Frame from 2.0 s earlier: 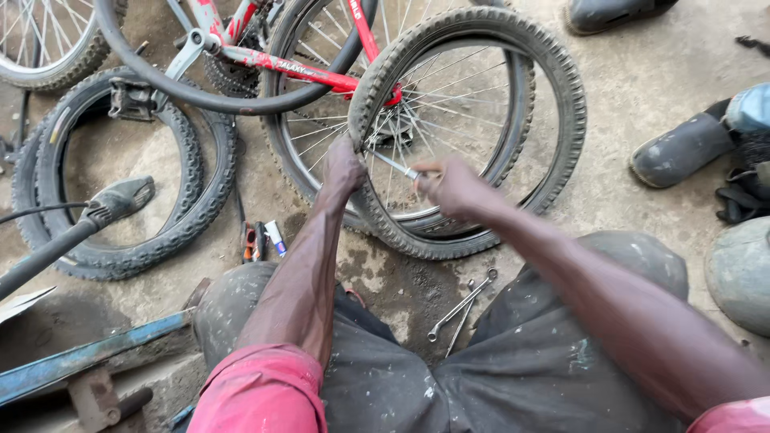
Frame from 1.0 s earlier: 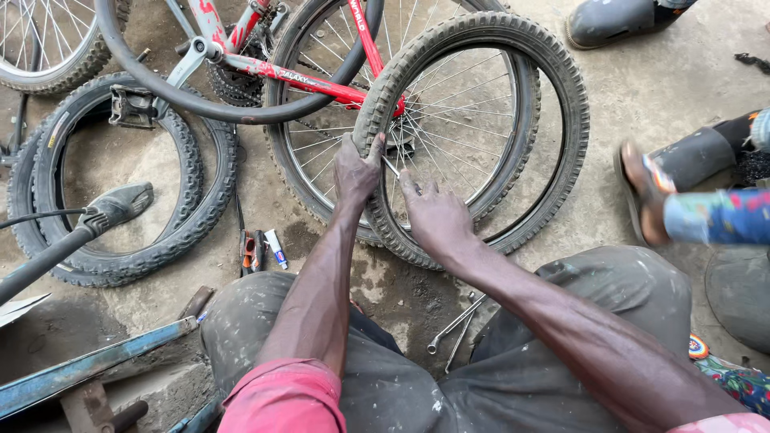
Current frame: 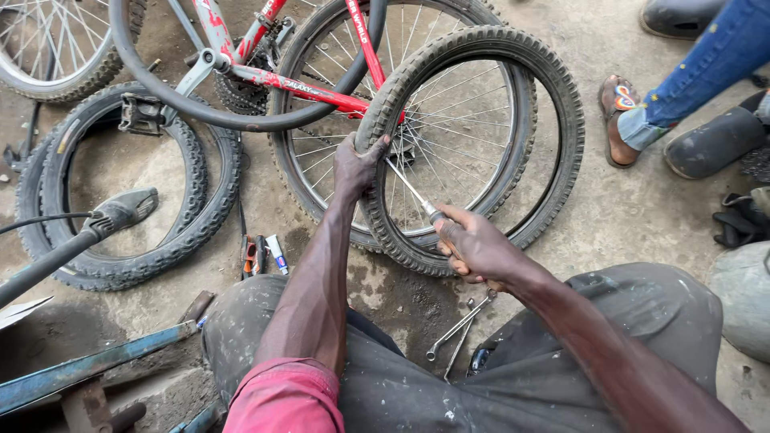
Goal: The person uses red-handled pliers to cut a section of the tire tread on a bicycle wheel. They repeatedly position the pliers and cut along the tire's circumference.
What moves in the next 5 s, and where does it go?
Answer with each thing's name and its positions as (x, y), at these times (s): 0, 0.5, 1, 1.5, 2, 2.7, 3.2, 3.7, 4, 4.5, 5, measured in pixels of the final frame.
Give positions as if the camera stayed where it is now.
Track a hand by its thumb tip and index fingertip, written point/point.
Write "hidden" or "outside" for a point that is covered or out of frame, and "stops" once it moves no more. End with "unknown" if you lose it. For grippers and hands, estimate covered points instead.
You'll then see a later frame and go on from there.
worn knobby bicycle tire: (389, 99) (382, 93) (383, 105) (369, 110) (330, 167) (323, 170) (340, 166) (350, 174) (350, 177) (350, 178) (344, 173)
long screwdriver with brown handle: (427, 207) (461, 244) (422, 183) (387, 232) (357, 268) stops
red-handled scissors: hidden hidden (333, 310) (333, 310) (326, 301) (374, 249) (392, 239) (406, 247) (407, 253) (404, 245) (394, 238)
left hand: (391, 135)/(374, 148) (383, 131)/(373, 132) (388, 153)/(381, 127) (379, 156)/(374, 139) (342, 204)/(340, 185) (335, 194)/(329, 186) (355, 195)/(351, 187) (365, 209)/(363, 200) (365, 210)/(363, 202) (366, 215)/(363, 203) (359, 201)/(349, 183)
right hand: (448, 224)/(442, 212) (475, 268)/(465, 255) (423, 207)/(428, 189) (379, 224)/(369, 222) (336, 332)/(329, 306) (408, 253)/(393, 252) (429, 253)/(401, 237) (424, 263)/(407, 256) (424, 269)/(407, 261) (421, 254)/(398, 255) (401, 251)/(390, 240)

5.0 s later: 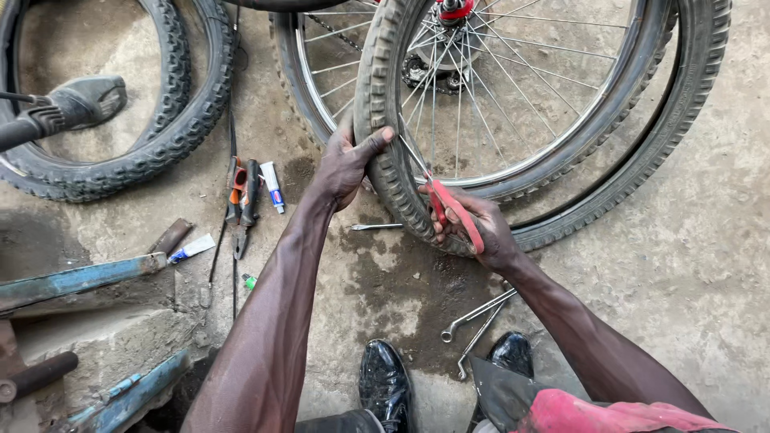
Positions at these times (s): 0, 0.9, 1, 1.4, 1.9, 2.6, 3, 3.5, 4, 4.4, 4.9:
worn knobby bicycle tire: (378, 87) (388, 76) (401, 80) (409, 68) (418, 73) (425, 67) (426, 61) (435, 79) (449, 78) (448, 81) (463, 83)
red-handled scissors: (436, 189) (433, 180) (439, 175) (447, 177) (461, 181) (466, 177) (466, 179) (486, 176) (489, 190) (504, 182) (520, 186)
left hand: (393, 130)/(381, 104) (398, 134)/(381, 106) (412, 138)/(394, 109) (421, 143)/(398, 112) (436, 147)/(405, 99) (442, 152)/(402, 91) (440, 156)/(404, 99) (450, 175)/(433, 134) (468, 181)/(446, 133) (484, 181)/(465, 145) (488, 199)/(482, 163)
right hand: (441, 207)/(426, 191) (447, 193)/(419, 190) (452, 186)/(421, 189) (459, 194)/(435, 191) (482, 193)/(442, 189) (482, 194)/(447, 184) (479, 199)/(454, 199) (517, 191)/(459, 188) (500, 226)/(468, 206) (528, 212)/(479, 198) (559, 207)/(490, 198)

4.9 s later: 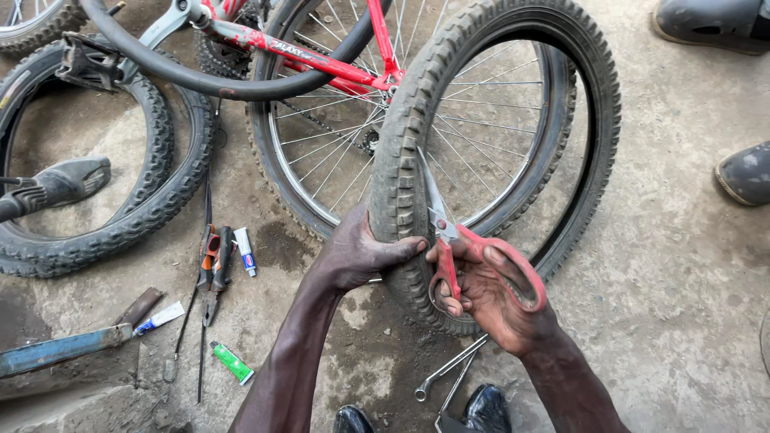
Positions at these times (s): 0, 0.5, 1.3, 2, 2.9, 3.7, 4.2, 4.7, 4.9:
worn knobby bicycle tire: (401, 150) (404, 149) (396, 132) (394, 126) (400, 129) (402, 118) (396, 121) (401, 129) (406, 133)
red-handled scissors: (448, 233) (447, 237) (434, 223) (434, 214) (438, 215) (424, 249) (425, 242) (431, 244) (445, 239)
left hand: (432, 247)/(425, 215) (435, 248)/(422, 210) (414, 219)/(397, 175) (414, 217)/(399, 183) (417, 232)/(414, 197) (388, 193)/(392, 185) (388, 204)/(391, 199) (391, 229)/(394, 205) (409, 258)/(417, 222)
right hand: (487, 250)/(432, 245) (475, 267)/(427, 254) (459, 248)/(414, 244) (461, 248)/(418, 231) (468, 237)/(435, 210) (456, 307)/(412, 250) (456, 296)/(413, 245) (452, 297)/(416, 261) (499, 282)/(424, 259)

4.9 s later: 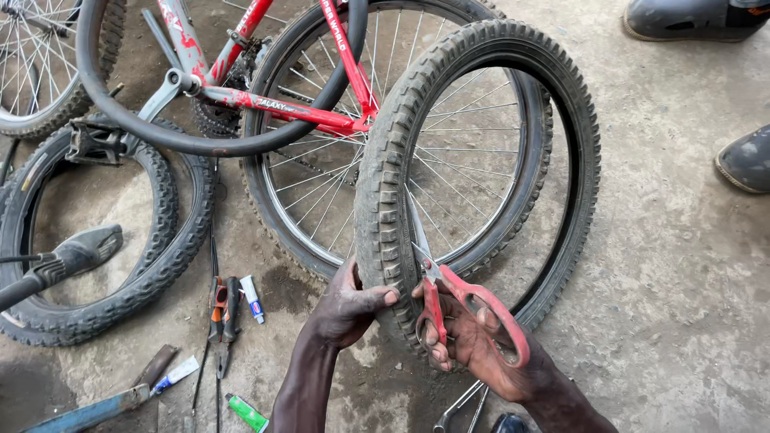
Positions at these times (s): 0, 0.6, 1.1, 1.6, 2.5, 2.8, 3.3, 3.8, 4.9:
worn knobby bicycle tire: (384, 174) (396, 169) (399, 174) (399, 178) (384, 178) (359, 100) (379, 97) (391, 100) (408, 112)
red-handled scissors: (433, 273) (453, 279) (457, 281) (461, 273) (443, 242) (404, 133) (422, 149) (423, 164) (456, 163)
left hand: (399, 297)/(407, 256) (421, 303)/(420, 268) (426, 310)/(429, 278) (428, 310)/(433, 275) (410, 289)/(417, 254) (393, 165)/(376, 144) (412, 187)/(396, 153) (417, 198)/(403, 161) (429, 213)/(419, 186)
right hand: (488, 314)/(418, 293) (487, 329)/(436, 299) (492, 322)/(438, 306) (496, 314)/(451, 287) (472, 256)/(439, 258) (418, 126)/(386, 166) (443, 147)/(395, 180) (430, 179)/(406, 188) (485, 152)/(425, 188)

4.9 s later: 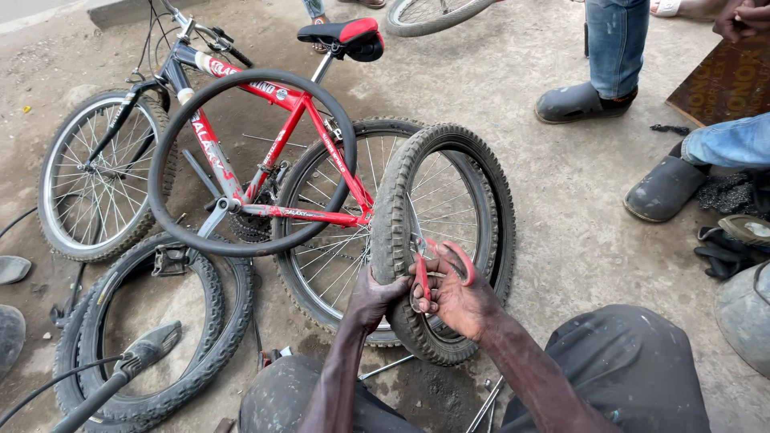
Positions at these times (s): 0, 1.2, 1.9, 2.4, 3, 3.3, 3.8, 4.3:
worn knobby bicycle tire: (391, 216) (391, 214) (391, 215) (393, 219) (398, 215) (397, 215) (382, 201) (392, 210)
red-handled scissors: (423, 250) (419, 255) (420, 245) (424, 250) (432, 254) (431, 247) (469, 221) (421, 238)
left hand: (415, 279)/(406, 262) (420, 281)/(407, 259) (420, 282)/(407, 261) (423, 289)/(410, 267) (433, 286)/(420, 255) (431, 283)/(418, 258) (396, 249)/(384, 235) (421, 261)/(403, 240)
right hand: (438, 243)/(408, 267) (424, 267)/(412, 270) (432, 244)/(414, 263) (449, 254)/(420, 265) (449, 268)/(425, 274) (457, 259)/(423, 272) (486, 246)/(454, 255) (418, 257)/(422, 237)

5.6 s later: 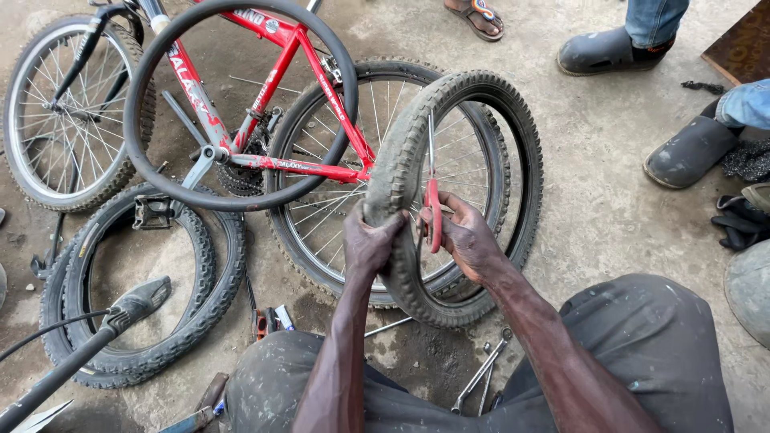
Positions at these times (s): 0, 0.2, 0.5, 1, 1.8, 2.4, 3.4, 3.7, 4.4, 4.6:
worn knobby bicycle tire: (395, 162) (393, 162) (376, 169) (376, 180) (394, 157) (386, 151) (463, 126) (462, 128) (429, 149) (430, 154)
red-handled scissors: (432, 192) (435, 189) (408, 205) (402, 218) (445, 166) (448, 228) (424, 240) (417, 244) (411, 259) (412, 262)
left hand: (410, 208)/(389, 203) (405, 209)/(362, 174) (379, 223)/(347, 200) (381, 232)/(362, 214) (416, 197)/(389, 169) (393, 207)/(387, 184) (417, 220)/(418, 203) (418, 226)/(416, 208) (413, 233)/(414, 209) (410, 245)/(412, 217)
right hand: (426, 209)/(424, 200) (430, 204)/(423, 198) (398, 218)/(391, 214) (397, 238)/(391, 230) (455, 189)/(425, 181) (473, 262)/(463, 213) (447, 229)/(452, 214) (439, 238)/(440, 222) (434, 261)/(419, 239) (431, 264)/(424, 240)

